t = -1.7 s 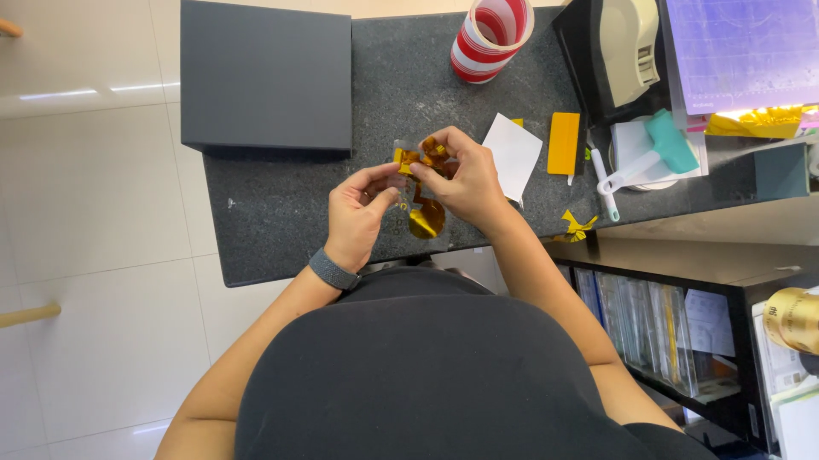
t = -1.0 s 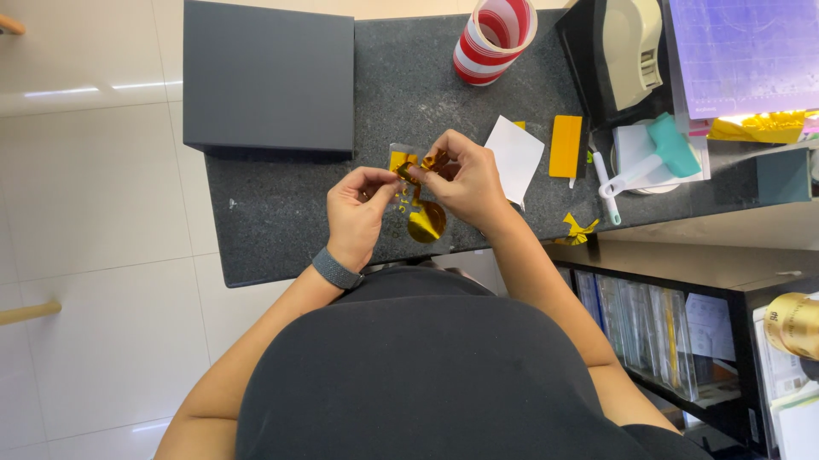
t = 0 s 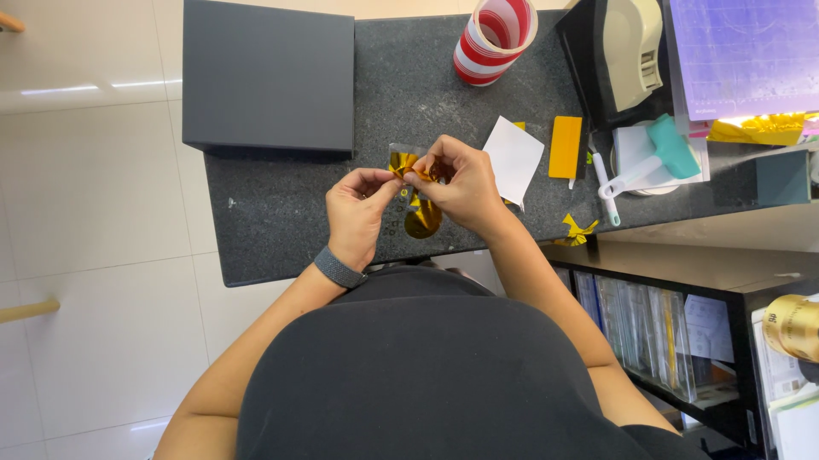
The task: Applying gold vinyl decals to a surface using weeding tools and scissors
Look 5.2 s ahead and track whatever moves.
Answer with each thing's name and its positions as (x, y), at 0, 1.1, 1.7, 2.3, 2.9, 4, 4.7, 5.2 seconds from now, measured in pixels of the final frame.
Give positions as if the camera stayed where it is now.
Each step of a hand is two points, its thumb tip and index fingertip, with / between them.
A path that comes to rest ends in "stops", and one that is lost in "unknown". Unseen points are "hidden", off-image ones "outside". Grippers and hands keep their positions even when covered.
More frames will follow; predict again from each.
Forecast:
crumpled gold vinyl piece: (421, 167) (424, 165) (427, 165) (427, 164) (428, 160) (430, 159) (432, 152) (435, 154)
left hand: (404, 180)/(393, 173) (405, 183)/(387, 169) (406, 186)/(389, 170) (406, 186)/(391, 170) (408, 184)/(394, 164) (408, 183)/(392, 162) (407, 183)/(392, 155) (408, 185)/(393, 152)
right hand: (408, 178)/(424, 173) (417, 169)/(433, 164) (418, 167)/(437, 161) (421, 164)/(440, 158) (424, 161)/(442, 155) (429, 154)/(445, 147) stops

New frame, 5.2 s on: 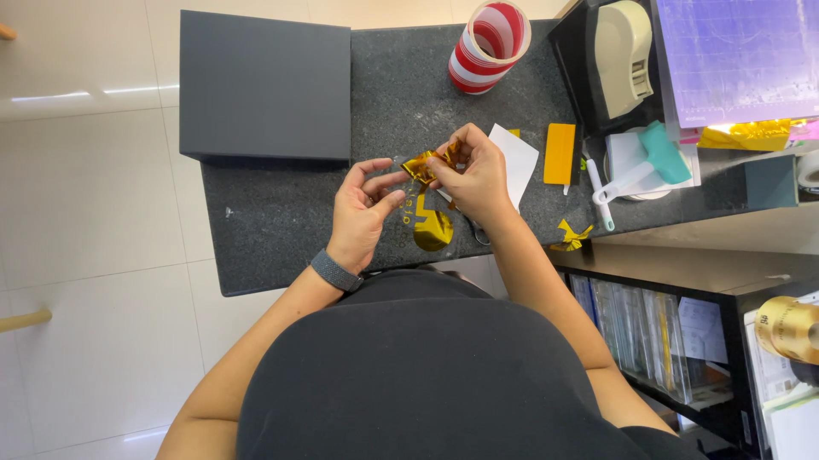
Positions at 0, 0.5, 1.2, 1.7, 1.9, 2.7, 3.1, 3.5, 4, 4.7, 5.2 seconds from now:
crumpled gold vinyl piece: (431, 162) (430, 164) (431, 165) (432, 165) (432, 165) (429, 167) (426, 169) (427, 171) (428, 171) (416, 178) (415, 178)
left hand: (405, 193)/(390, 161) (407, 194)/(394, 163) (403, 195)/(393, 166) (403, 197)/(392, 168) (403, 196)/(393, 167) (403, 194)/(392, 167) (402, 194)/(393, 168) (402, 195)/(394, 169) (398, 194)/(390, 177) stops
right hand: (427, 159)/(445, 151) (419, 177)/(441, 158) (419, 179)/(440, 158) (418, 176)/(442, 157) (416, 180)/(443, 158) (426, 168)/(440, 155) (420, 179)/(435, 161) (417, 183)/(434, 163) (419, 184)/(433, 166) (409, 189)/(422, 170) (409, 187)/(422, 169)

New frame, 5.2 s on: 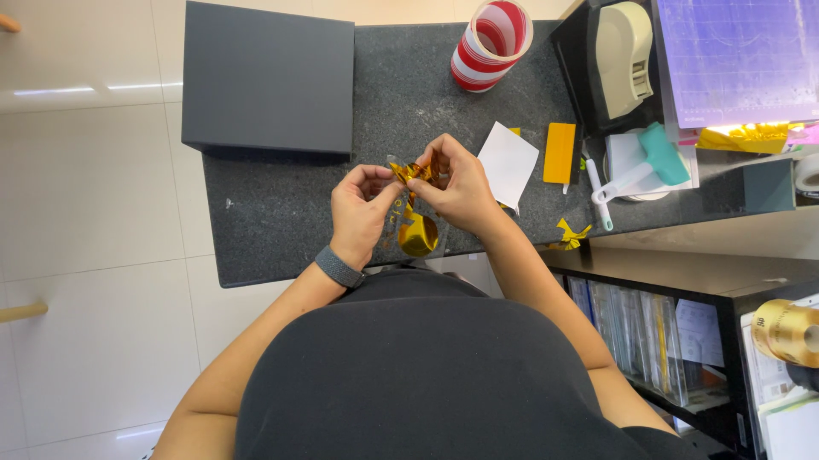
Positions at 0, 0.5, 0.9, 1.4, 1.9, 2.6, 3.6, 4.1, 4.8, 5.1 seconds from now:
crumpled gold vinyl piece: (416, 172) (415, 174) (414, 174) (415, 175) (420, 172) (425, 170) (426, 170) (427, 170) (429, 167) (431, 165)
right hand: (410, 182)/(422, 164) (409, 184)/(420, 168) (409, 184)/(422, 167) (411, 182)/(426, 168) (415, 180)/(433, 163) (414, 170)/(436, 160) (422, 165)/(441, 157) (425, 162)/(443, 156) (429, 159)/(449, 152) (434, 155)/(453, 149)

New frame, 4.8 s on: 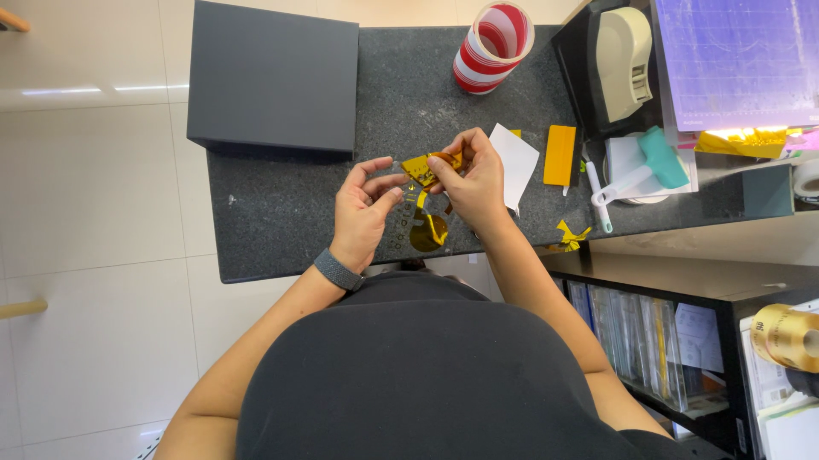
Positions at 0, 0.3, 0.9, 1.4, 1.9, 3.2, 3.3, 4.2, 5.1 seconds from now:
clear transfer sheet with gold logo: (420, 215) (421, 215) (417, 210) (420, 201) (432, 211) (396, 226) (372, 222) (383, 208) (381, 207)
crumpled gold vinyl piece: (430, 166) (432, 164) (445, 156) (516, 201) (566, 255) hidden hidden hidden hidden
pink weeding pen: hidden hidden hidden hidden hidden (531, 219) (555, 215) (455, 208) (447, 206)
left hand: (401, 191)/(392, 158) (401, 191)/(392, 157) (397, 193)/(389, 159) (400, 193)/(392, 164) (417, 190)/(407, 162) (397, 207)/(401, 202) (418, 256)/(418, 233) (390, 243)/(396, 242) (391, 242)/(400, 235)
right hand: (431, 158)/(450, 151) (435, 155)/(454, 149) (445, 147)/(465, 146) (511, 197)/(532, 199) (559, 237)/(579, 254) (553, 244)/(557, 246) (580, 255)/(573, 260) (424, 219)/(421, 213) (418, 223)/(418, 219)

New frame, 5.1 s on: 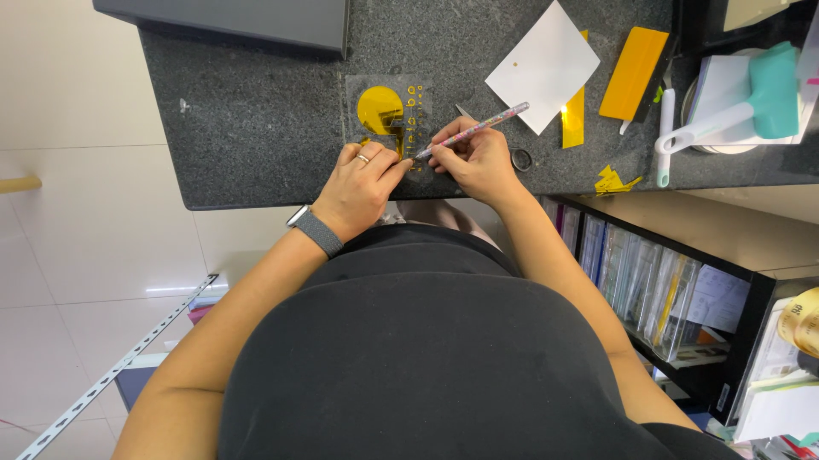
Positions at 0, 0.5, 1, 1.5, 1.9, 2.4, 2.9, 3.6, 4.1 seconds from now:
clear transfer sheet with gold logo: (388, 125) (388, 125) (389, 124) (388, 124) (389, 123) (383, 123) (386, 142) (399, 111) (478, 115)
pink weeding pen: (472, 130) (473, 130) (473, 130) (487, 136) (440, 147) (461, 142) (521, 64) (485, 77) (485, 77)
dark gray box: (228, 18) (228, 18) (228, 18) (228, 18) (228, 18) (228, 18) (228, 18) (228, 18) outside
left hand: (396, 172)/(409, 163) (395, 170)/(409, 162) (395, 170)/(408, 161) (397, 170)/(410, 160) (397, 169)/(409, 160) (402, 171)/(404, 158) (387, 193)/(390, 195) (251, 68)/(151, 19) (200, 20)/(151, 20)
right hand: (433, 148)/(433, 143) (432, 150)/(434, 144) (432, 148)/(433, 143) (453, 129)/(441, 122) (411, 150)/(423, 124) (437, 129)/(437, 113) (542, 81)/(518, 29) (472, 136)/(463, 141) (539, 124)/(542, 139)

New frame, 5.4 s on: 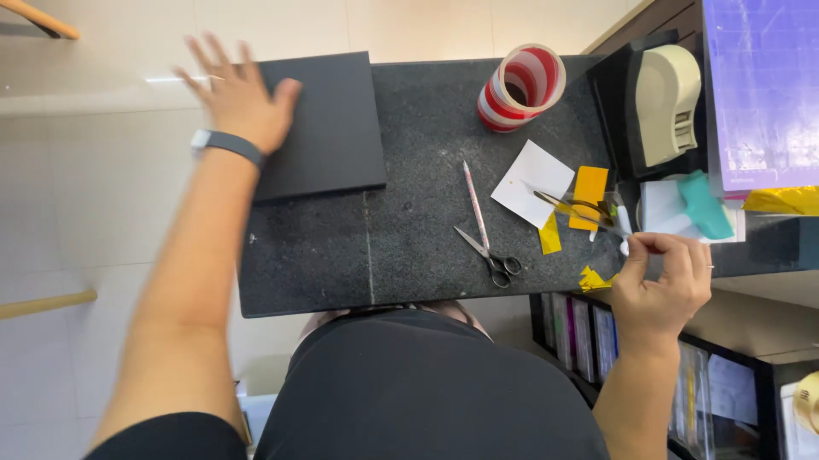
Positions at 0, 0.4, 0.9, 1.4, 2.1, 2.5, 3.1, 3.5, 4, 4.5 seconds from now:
clear transfer sheet with gold logo: (576, 208) (567, 203) (524, 232) (528, 249) (398, 153) (383, 169) (353, 159) (330, 192) (327, 216) (331, 229)
dark gray box: (307, 126) (306, 131) (306, 131) (361, 151) (358, 166) stops
left hand: (294, 82)/(242, 42) (348, 150)/(339, 112) (394, 306)/(424, 270) (319, 125)/(282, 83) (356, 194)/(359, 164) (336, 180)/(334, 179) (318, 198)/(340, 165) (321, 187)/(321, 165) (333, 213)/(325, 160) (340, 241)/(339, 175)
right hand: (645, 235)/(639, 245) (621, 229)/(616, 237) (601, 224)/(595, 236) (600, 247)/(599, 260) (466, 161)/(467, 160) (437, 175)/(442, 178) (384, 212)/(379, 220) (356, 245)/(350, 250) (337, 216)/(341, 220) (335, 224)/(355, 228)

